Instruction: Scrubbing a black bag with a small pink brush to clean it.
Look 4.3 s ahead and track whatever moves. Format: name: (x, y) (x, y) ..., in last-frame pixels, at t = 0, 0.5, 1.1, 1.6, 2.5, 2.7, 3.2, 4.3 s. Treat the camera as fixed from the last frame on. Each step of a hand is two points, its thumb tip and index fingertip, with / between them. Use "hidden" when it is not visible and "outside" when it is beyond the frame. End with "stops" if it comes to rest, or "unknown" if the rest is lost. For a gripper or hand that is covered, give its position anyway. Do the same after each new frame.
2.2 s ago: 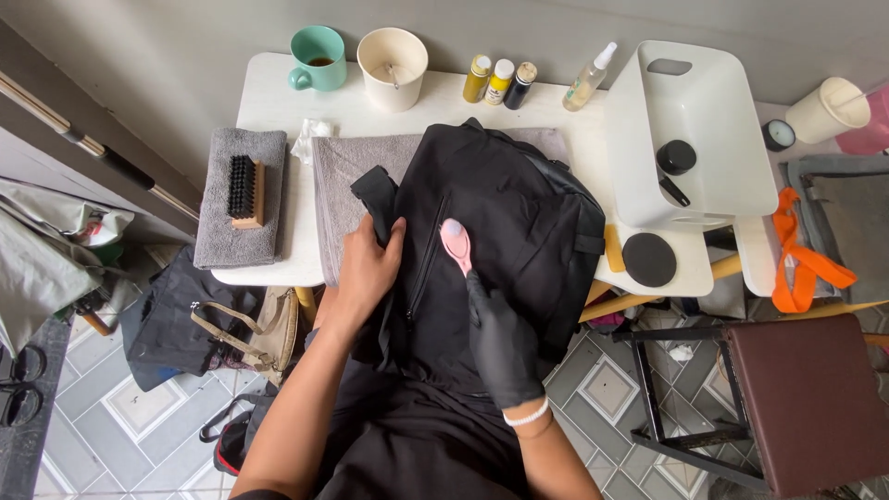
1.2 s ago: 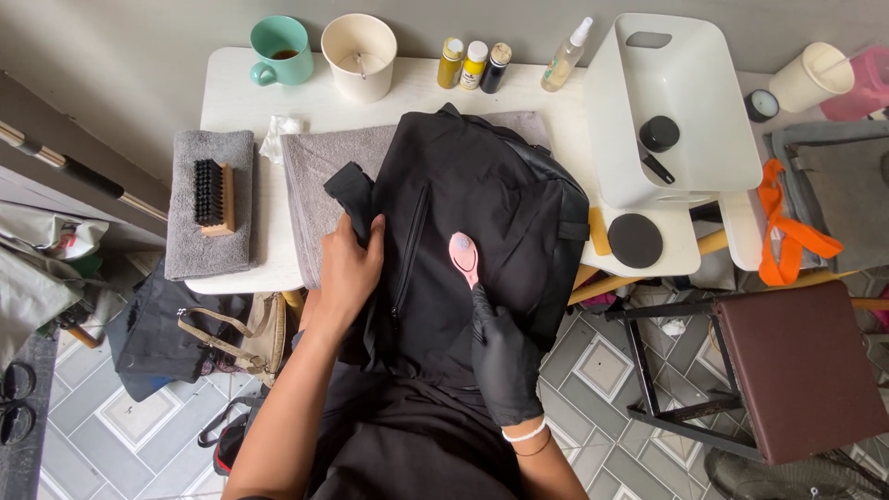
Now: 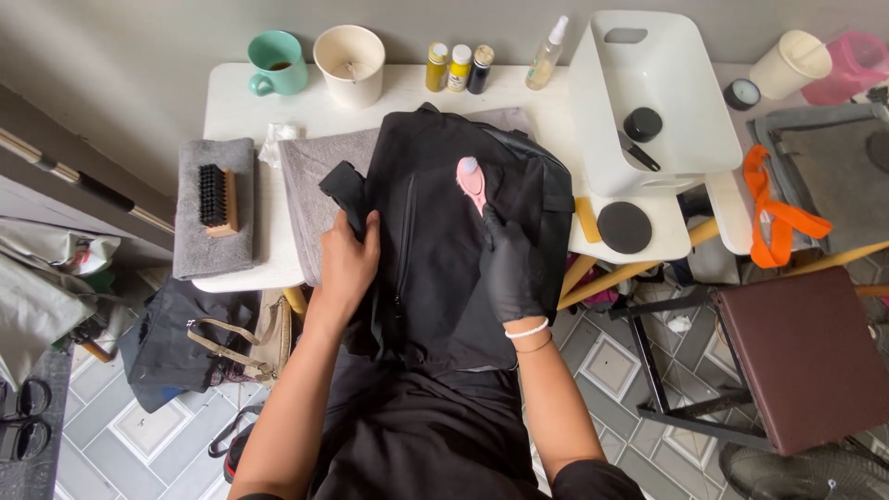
small pink brush: (474, 187) (474, 237) (474, 148) (456, 227) (426, 217) (414, 176) (411, 236) (392, 227)
right hand: (489, 235)/(485, 211) (480, 288)/(480, 256) (479, 192)/(477, 172) (465, 281)/(462, 253) (442, 266)/(437, 236) (426, 227)/(424, 198) (435, 279)/(426, 254) (416, 286)/(402, 252)

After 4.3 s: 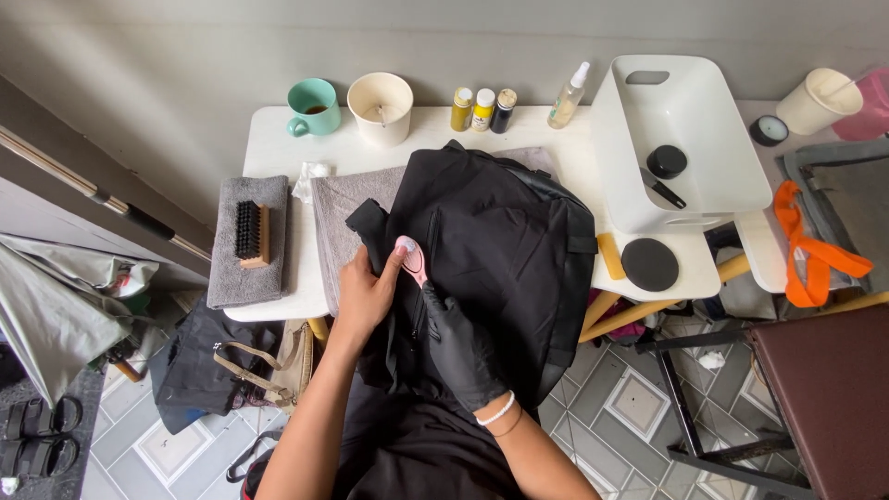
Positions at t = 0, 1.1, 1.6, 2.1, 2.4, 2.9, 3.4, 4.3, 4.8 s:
small pink brush: (414, 264) (421, 266) (432, 298) (411, 258) (428, 303) (407, 257) (434, 291) (433, 297) (411, 265)
left hand: (394, 247)/(383, 272) (422, 267)/(388, 264) (405, 244)/(387, 263) (408, 246)/(390, 266) (403, 241)/(379, 270) (414, 250)/(387, 263) (401, 240)/(386, 260) (408, 241)/(387, 262) (396, 235)/(385, 265)
right hand: (437, 323)/(424, 288) (441, 313)/(431, 295) (453, 339)/(442, 321) (427, 300)/(417, 285) (452, 346)/(442, 316) (429, 300)/(415, 281) (462, 340)/(449, 317) (460, 349)/(448, 319) (430, 315)/(417, 291)

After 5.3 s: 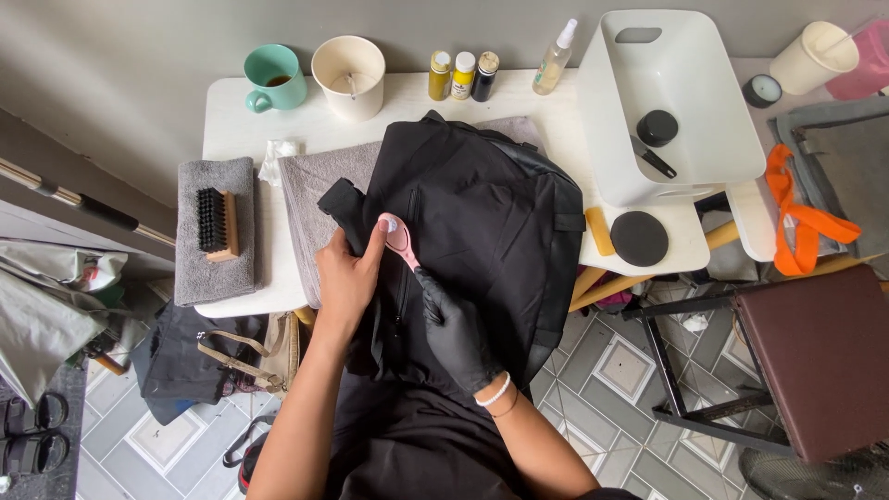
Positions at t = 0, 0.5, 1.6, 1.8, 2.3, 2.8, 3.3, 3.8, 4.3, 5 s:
small pink brush: (403, 244) (414, 265) (425, 267) (416, 245) (435, 275) (414, 213) (463, 278) (411, 207) (463, 273) (424, 226)
right hand: (424, 300)/(412, 268) (440, 317)/(429, 292) (454, 331)/(433, 296) (447, 314)/(434, 282) (465, 341)/(451, 308) (443, 282)/(427, 250) (478, 340)/(464, 306) (432, 272)/(415, 241) (481, 337)/(467, 307) (441, 282)/(426, 255)

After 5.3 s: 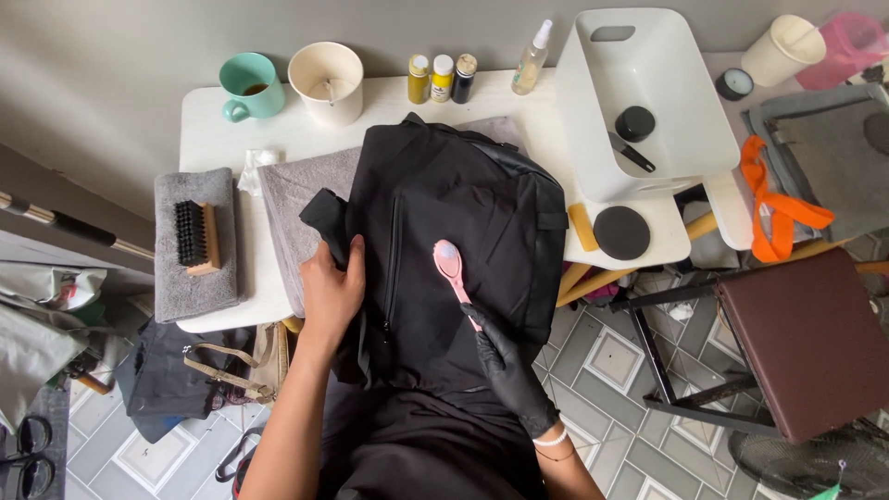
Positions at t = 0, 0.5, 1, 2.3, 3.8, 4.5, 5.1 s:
small pink brush: (454, 276) (397, 207) (434, 272) (385, 216) (405, 297) (429, 302) (369, 221)
left hand: (353, 236)/(347, 263) (349, 237)/(344, 266) (355, 239)/(339, 269) (344, 232)/(346, 267) (350, 239)/(336, 273) (341, 238)/(333, 275) (346, 232)/(347, 264)
right hand: (463, 335)/(460, 311) (429, 275)/(409, 253) (453, 329)/(441, 299) (408, 276)/(391, 255) (435, 356)/(419, 329) (459, 358)/(442, 332) (396, 286)/(374, 256)

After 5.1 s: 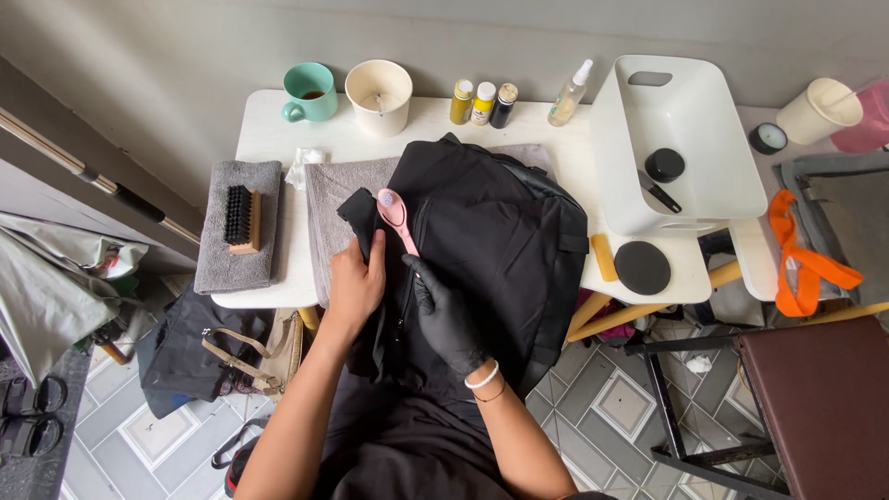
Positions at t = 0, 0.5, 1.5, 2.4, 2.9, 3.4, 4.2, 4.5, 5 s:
small pink brush: (400, 224) (460, 293) (464, 279) (461, 287) (418, 241) (432, 257) (439, 277) (422, 235) (452, 286)
right hand: (417, 287)/(400, 256) (472, 353)/(458, 320) (481, 338)/(467, 314) (478, 347)/(465, 322) (430, 299)/(411, 277) (445, 317)/(429, 294) (452, 335)/(440, 310) (437, 293)/(422, 269) (468, 346)/(454, 320)

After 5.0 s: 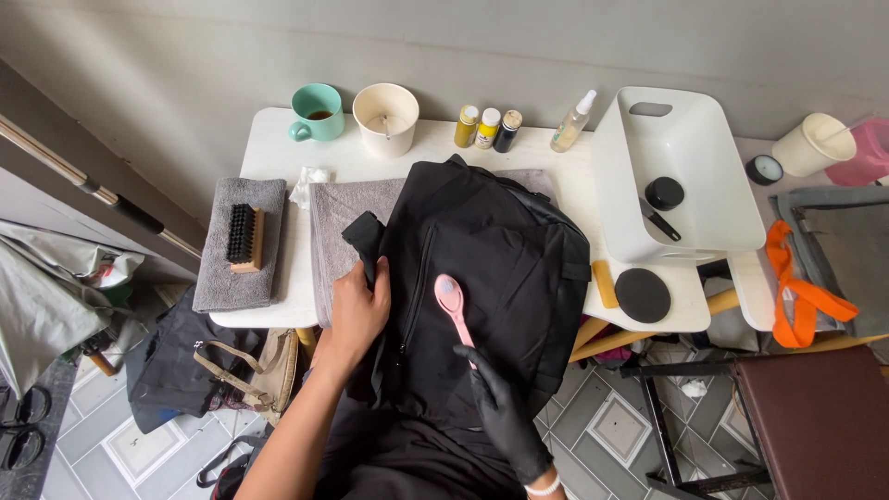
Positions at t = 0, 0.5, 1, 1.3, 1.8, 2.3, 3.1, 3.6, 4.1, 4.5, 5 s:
small pink brush: (456, 311) (421, 237) (466, 322) (430, 258) (468, 322) (425, 240) (437, 272) (448, 303) (431, 256) (439, 300) (432, 256)
right hand: (470, 374)/(457, 346) (434, 299)/(420, 276) (481, 386)/(469, 358) (441, 309)/(426, 285) (479, 388)/(463, 362) (439, 295)/(427, 279) (459, 331)/(437, 310) (464, 365)/(447, 343) (442, 316)/(429, 295) (455, 364)/(436, 341) (448, 314)/(431, 295)

